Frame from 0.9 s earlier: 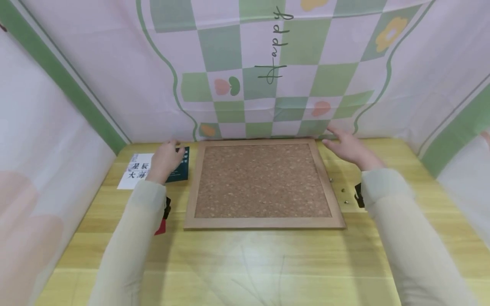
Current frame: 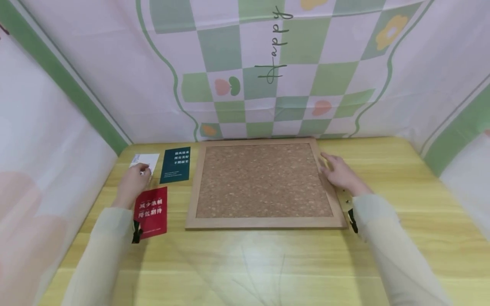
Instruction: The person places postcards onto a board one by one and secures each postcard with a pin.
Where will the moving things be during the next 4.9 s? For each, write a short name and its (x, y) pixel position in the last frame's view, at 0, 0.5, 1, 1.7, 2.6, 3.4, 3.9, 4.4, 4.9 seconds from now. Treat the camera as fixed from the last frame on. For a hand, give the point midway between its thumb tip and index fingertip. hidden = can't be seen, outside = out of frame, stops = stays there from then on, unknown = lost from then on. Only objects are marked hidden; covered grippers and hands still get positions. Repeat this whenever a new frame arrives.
red postcard with white Chinese text: (151, 212) (151, 212) (151, 212) (156, 211) (154, 210) (152, 208) (149, 206) (154, 201) (162, 192)
left hand: (158, 167) (150, 179) (149, 185) (151, 191) (153, 198) (148, 189) (139, 185) (144, 179) (154, 170)

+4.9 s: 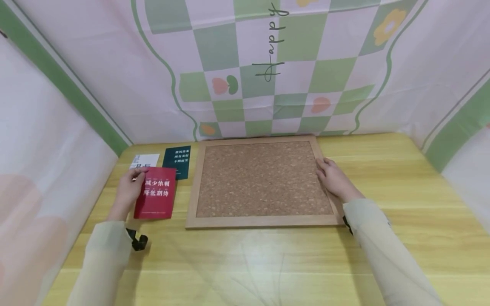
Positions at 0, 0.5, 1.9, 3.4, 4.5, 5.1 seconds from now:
red postcard with white Chinese text: (155, 193) (164, 175) (215, 179) (219, 182) stops
left hand: (154, 170) (155, 159) (212, 162) (224, 173) stops

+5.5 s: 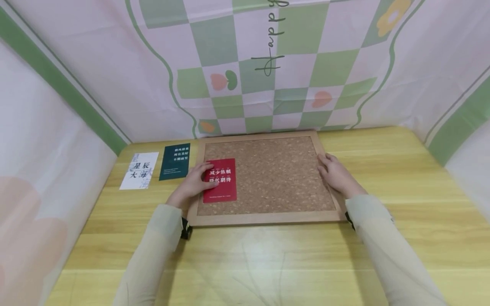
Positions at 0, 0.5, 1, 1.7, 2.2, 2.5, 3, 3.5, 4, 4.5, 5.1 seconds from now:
small metal pushpin: hidden hidden hidden hidden hidden (351, 195) (351, 195) (351, 195) (350, 195) (349, 195) (343, 177)
right hand: (328, 160) (329, 160) (328, 160) (328, 159) (328, 160) (332, 160) (349, 170) (356, 188) (359, 195) (359, 194) (351, 176)

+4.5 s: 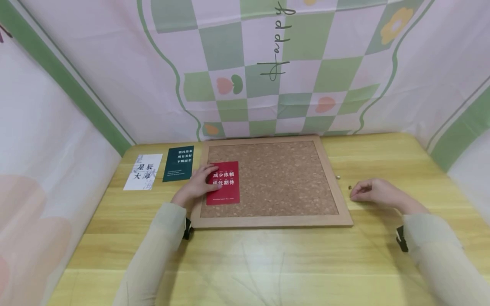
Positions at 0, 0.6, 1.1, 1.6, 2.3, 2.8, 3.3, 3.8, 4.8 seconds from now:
small metal pushpin: (351, 199) (346, 181) (317, 166) (284, 158) (256, 160) (242, 161) (234, 162) (230, 166) (220, 168)
right hand: (361, 198) (354, 180) (327, 164) (294, 156) (266, 159) (253, 160) (245, 160) (240, 162) (230, 169)

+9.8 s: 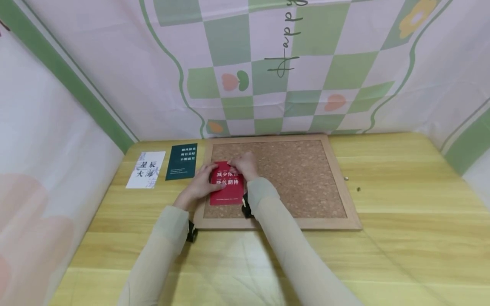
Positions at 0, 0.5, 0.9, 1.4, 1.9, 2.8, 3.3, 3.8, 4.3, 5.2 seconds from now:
right hand: (240, 162) (241, 164) (240, 164) (241, 164) (240, 163) (238, 166) (243, 174) (284, 173) (332, 168) (347, 177)

